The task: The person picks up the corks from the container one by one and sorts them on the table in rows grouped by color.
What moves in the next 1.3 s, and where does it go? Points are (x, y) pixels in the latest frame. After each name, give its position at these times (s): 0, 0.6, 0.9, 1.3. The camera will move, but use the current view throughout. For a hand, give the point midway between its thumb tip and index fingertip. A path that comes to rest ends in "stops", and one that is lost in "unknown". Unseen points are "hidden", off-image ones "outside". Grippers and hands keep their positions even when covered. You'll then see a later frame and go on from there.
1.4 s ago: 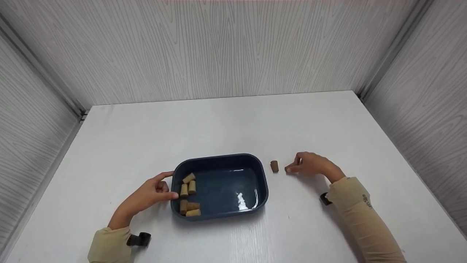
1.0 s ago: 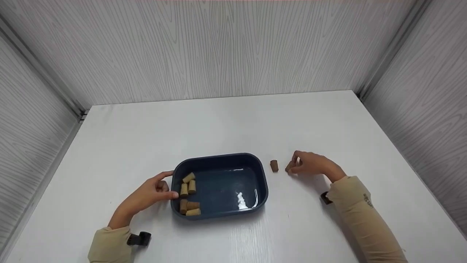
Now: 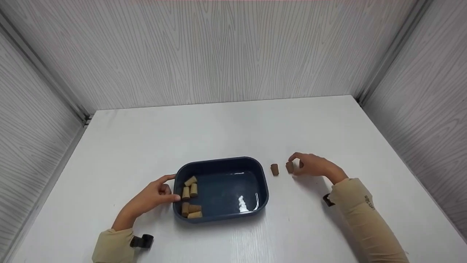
right hand: (289, 164) (290, 163) (295, 154) (284, 150)

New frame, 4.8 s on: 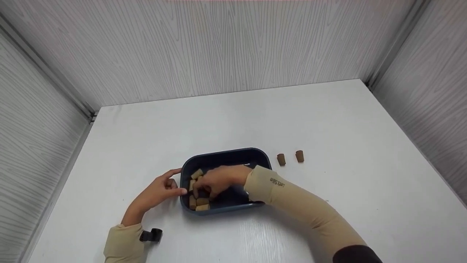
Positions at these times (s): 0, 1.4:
brown cork: (202, 201) (238, 152)
right hand: (202, 195) (239, 148)

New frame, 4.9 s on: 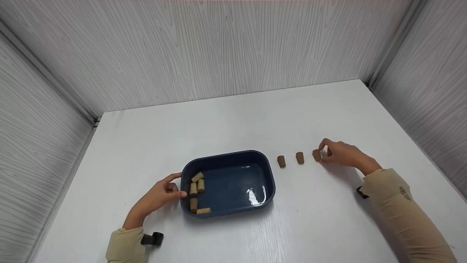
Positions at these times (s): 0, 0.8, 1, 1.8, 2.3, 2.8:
right hand: (318, 152) (313, 147) (305, 145) (250, 148) (228, 152) (209, 159)

